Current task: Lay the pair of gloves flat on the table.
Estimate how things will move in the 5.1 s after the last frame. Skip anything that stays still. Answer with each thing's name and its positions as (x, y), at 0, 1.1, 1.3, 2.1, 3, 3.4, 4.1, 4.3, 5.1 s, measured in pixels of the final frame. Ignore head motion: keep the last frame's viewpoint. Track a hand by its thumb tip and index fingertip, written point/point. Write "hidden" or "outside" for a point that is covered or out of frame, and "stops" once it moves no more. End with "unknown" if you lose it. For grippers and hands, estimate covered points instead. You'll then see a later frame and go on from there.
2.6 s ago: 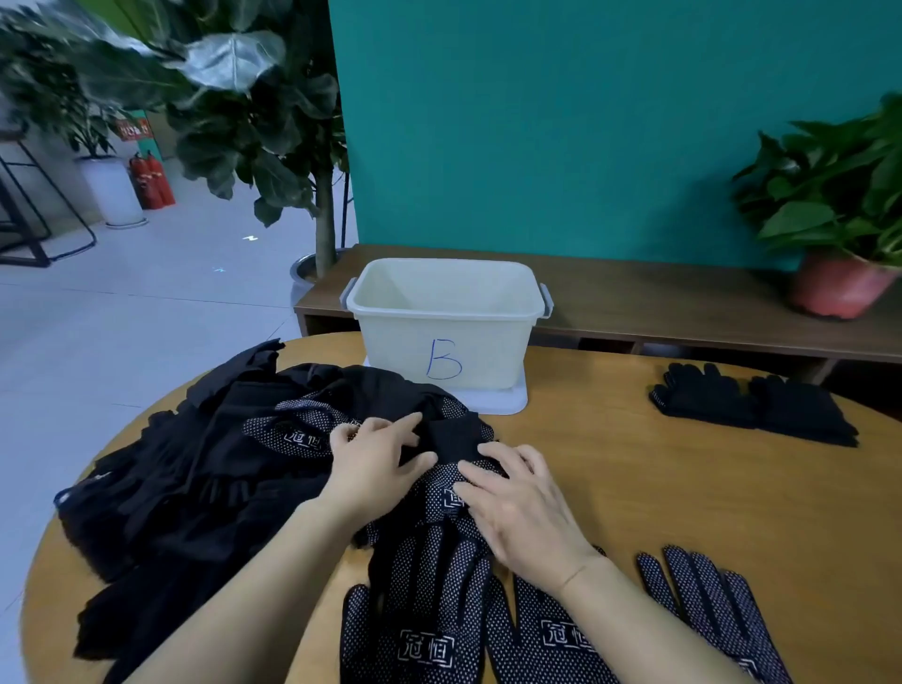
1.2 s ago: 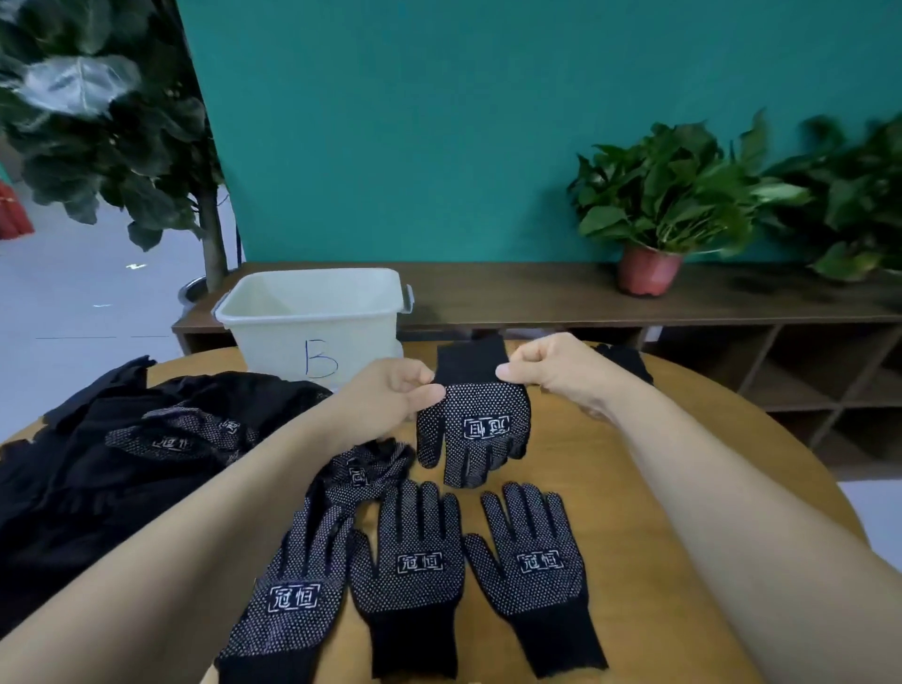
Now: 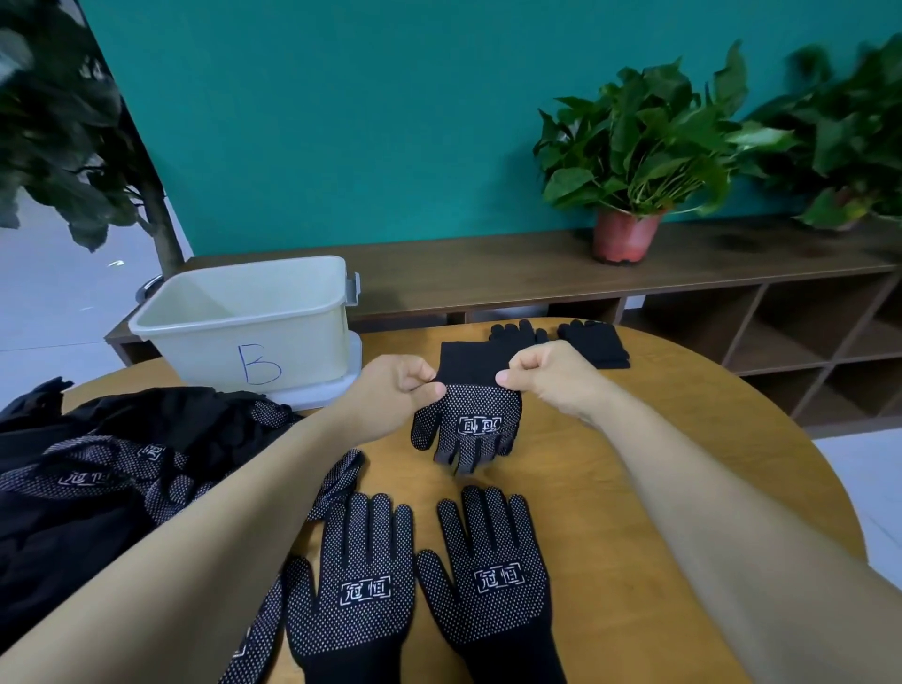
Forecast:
black dotted work glove: (472, 409) (496, 581) (502, 583) (507, 598) (507, 607) (507, 612) (506, 611) (510, 602) (505, 555)
left hand: (443, 385)/(437, 394) (456, 638)/(478, 624) (459, 635)/(477, 635) (465, 637)/(482, 647) (509, 569)/(501, 499) (500, 590)/(471, 531) outside/(498, 646) outside/(500, 683) (481, 557)/(468, 507)
right hand: (495, 377)/(518, 392) (554, 625)/(523, 607) (556, 646)/(527, 623) (552, 634)/(536, 626) (507, 542)/(513, 492) (508, 586)/(527, 508) (533, 640)/(534, 575) outside/(510, 635) (525, 557)/(540, 506)

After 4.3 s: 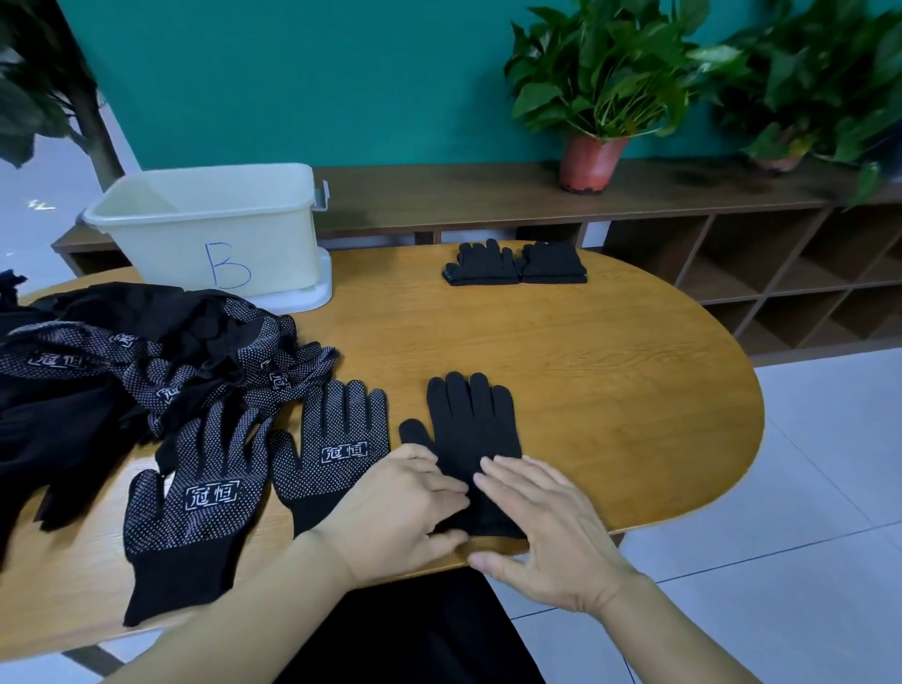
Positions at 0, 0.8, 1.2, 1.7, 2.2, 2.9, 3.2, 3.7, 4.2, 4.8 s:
black dotted work glove: (474, 448) (470, 419) (470, 415) (471, 370) (435, 314) stops
black dotted work glove: (334, 457) (334, 457) (334, 457) (334, 457) (334, 457) (334, 457) (347, 468) (491, 448) (509, 433) (510, 431)
black dotted work glove: (199, 508) (199, 508) (199, 508) (199, 508) (199, 508) (199, 508) (198, 512) (354, 461) (380, 442) (391, 443)
left hand: (471, 535)/(464, 513) (449, 420)/(437, 381) (430, 446)/(434, 411) (473, 412)/(461, 369) (440, 346)/(432, 314) (268, 384)/(281, 346) (301, 513)/(296, 461) (445, 459)/(429, 399) (416, 440)/(403, 423) (336, 394)/(331, 361)
right hand: (465, 549)/(473, 479) (487, 421)/(501, 382) (511, 420)/(513, 397) (487, 390)/(471, 361) (458, 329)/(437, 308) (352, 380)/(335, 359) (289, 465)/(301, 402) (457, 438)/(452, 388) (458, 438)/(452, 388) (382, 390)/(382, 359)

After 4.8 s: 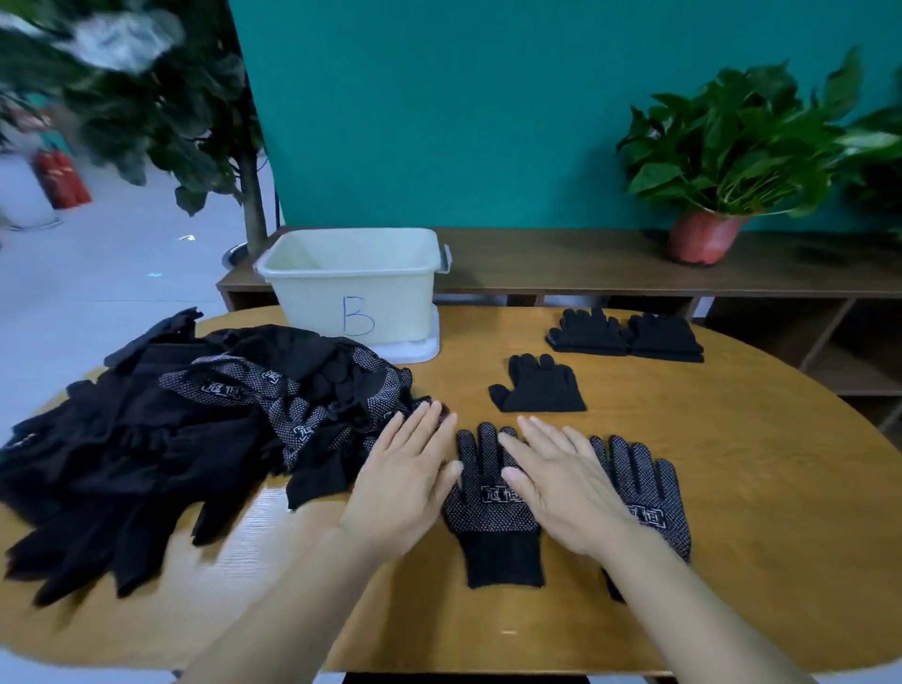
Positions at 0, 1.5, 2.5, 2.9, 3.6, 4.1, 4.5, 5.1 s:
black dotted work glove: hidden (372, 336) (517, 406) (525, 392) (687, 398) (717, 506) (711, 530) (718, 524)
left hand: (457, 457)/(450, 421) (330, 284)/(324, 306) (487, 343)/(481, 354) (544, 377)/(559, 376) (683, 362)/(694, 355) (706, 516)/(763, 513) (749, 518)/(730, 468) (742, 517)/(712, 445)
right hand: (511, 464)/(498, 425) (375, 275)/(386, 280) (529, 360)/(549, 373) (586, 360)/(588, 332) (772, 358)/(778, 382) (803, 544)/(809, 532) (767, 486)/(757, 452) (758, 483)/(760, 448)

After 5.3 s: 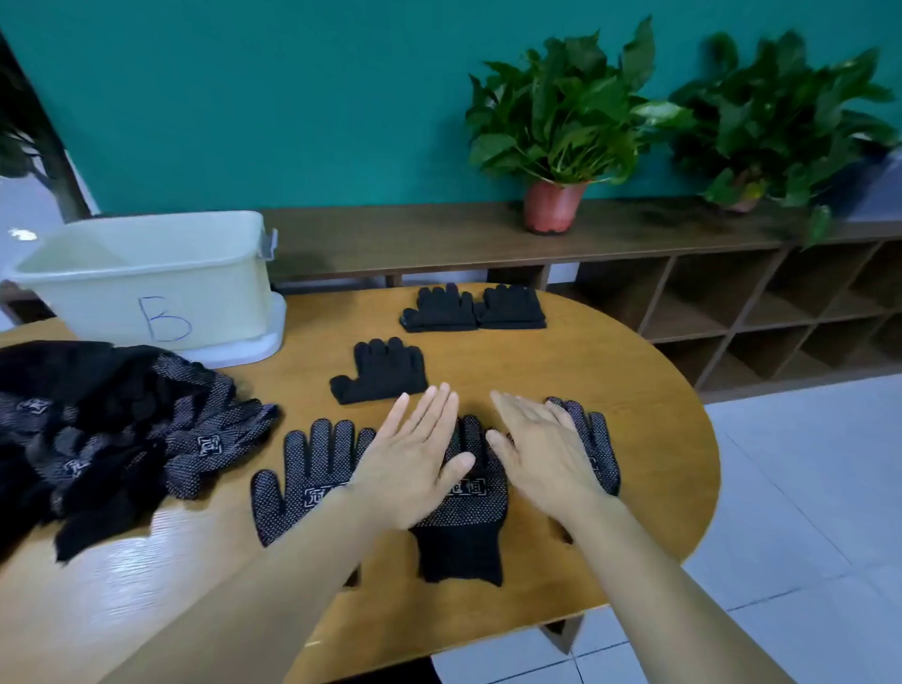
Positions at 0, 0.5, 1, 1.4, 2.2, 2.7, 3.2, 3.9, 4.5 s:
black dotted work glove: (211, 444) (211, 444) (183, 452) (175, 440) (107, 405) (169, 398) (277, 405) (468, 395) (536, 348)
left hand: (473, 456)/(455, 388) (201, 477)/(196, 419) (8, 498)/(17, 452) (17, 494)/(10, 433) (57, 363)/(69, 388) (133, 370)/(122, 358) (235, 369)/(261, 363) (438, 359)/(448, 379) (518, 312)/(523, 332)
right hand: (489, 424)/(493, 384) (263, 425)/(261, 374) (136, 492)/(152, 463) (159, 418)/(154, 421) (33, 346)/(123, 359) (164, 340)/(159, 362) (255, 344)/(277, 346) (479, 338)/(483, 340) (557, 304)/(553, 319)

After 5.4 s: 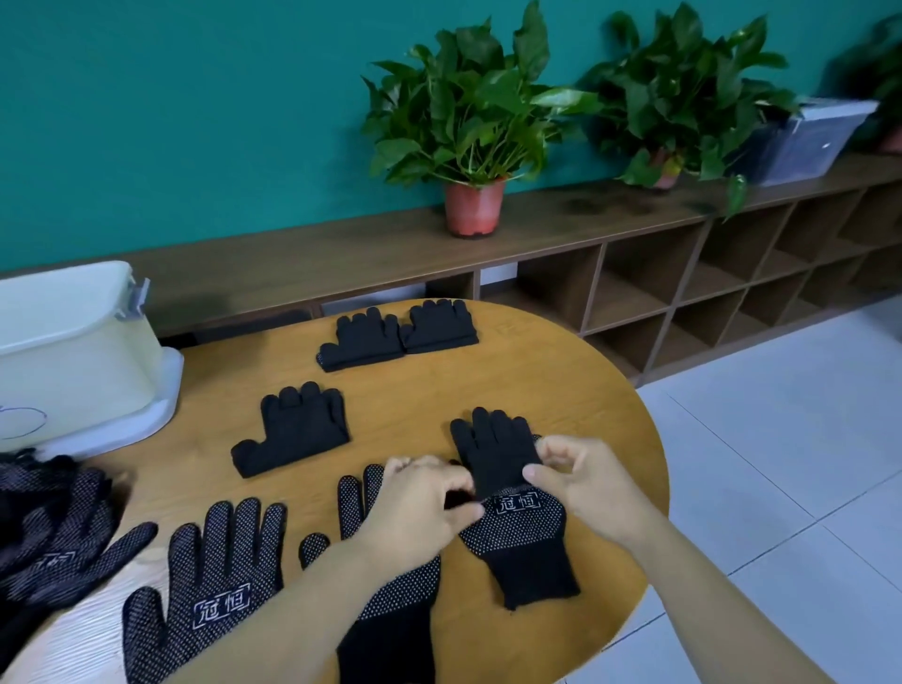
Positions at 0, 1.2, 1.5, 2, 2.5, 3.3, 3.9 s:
black dotted work glove: (496, 454) (519, 504) stops
left hand: (487, 501)/(484, 505) (491, 559)/(498, 550) (490, 562)/(499, 560) (527, 602)/(515, 544) (499, 570)/(514, 539) (504, 490)/(499, 432) (508, 562)/(503, 491)
right hand: (521, 470)/(539, 482) (566, 552)/(524, 530) (567, 548)/(531, 544) (536, 584)/(529, 573) (551, 574)/(538, 574) (509, 468)/(508, 418) (520, 462)/(525, 417)

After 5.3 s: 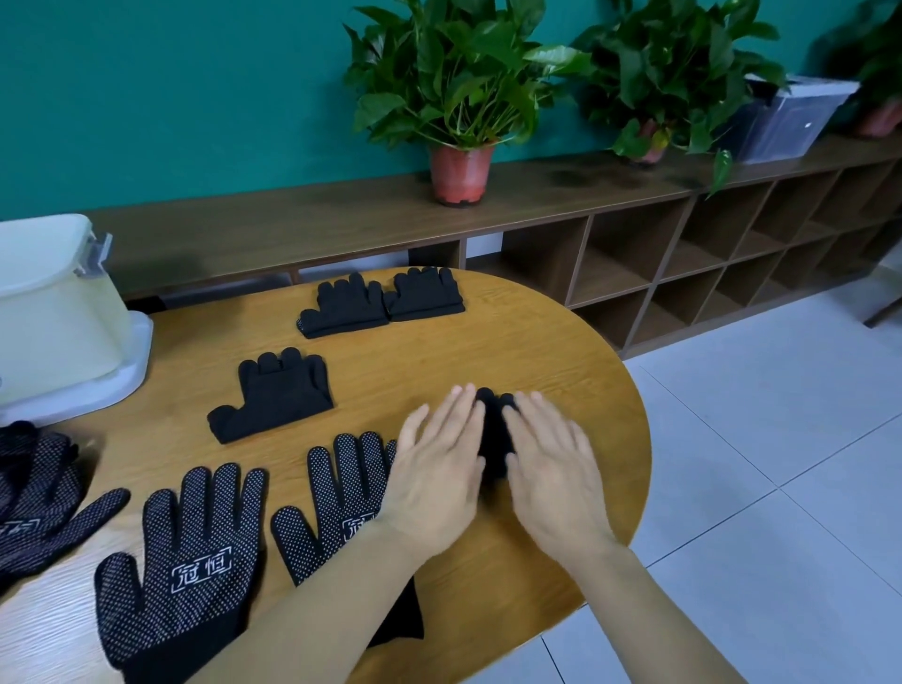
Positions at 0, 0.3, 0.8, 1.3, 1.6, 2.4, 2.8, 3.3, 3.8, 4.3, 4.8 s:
black dotted work glove: (493, 437) (490, 439) (496, 426) (442, 390) (312, 305) (251, 333) (260, 374) (258, 382) (233, 334) (240, 313) (175, 331)
left hand: (477, 453)/(476, 400) (486, 478)/(474, 416) (487, 460)/(488, 398) (401, 425)/(426, 379) (277, 365)/(297, 317) (233, 375)/(249, 332) (258, 420)/(259, 379) (258, 438)/(264, 402) (216, 421)/(231, 381) (227, 365)/(238, 321) outside/(11, 475)
right hand: (514, 453)/(511, 405) (494, 478)/(507, 411) (495, 458)/(493, 448) (488, 423)/(469, 385) (374, 346)/(349, 310) (312, 358)/(288, 326) (327, 401)/(302, 363) (312, 426)/(309, 407) (298, 390)/(284, 366) (313, 366)/(292, 339) (175, 479)/(142, 464)

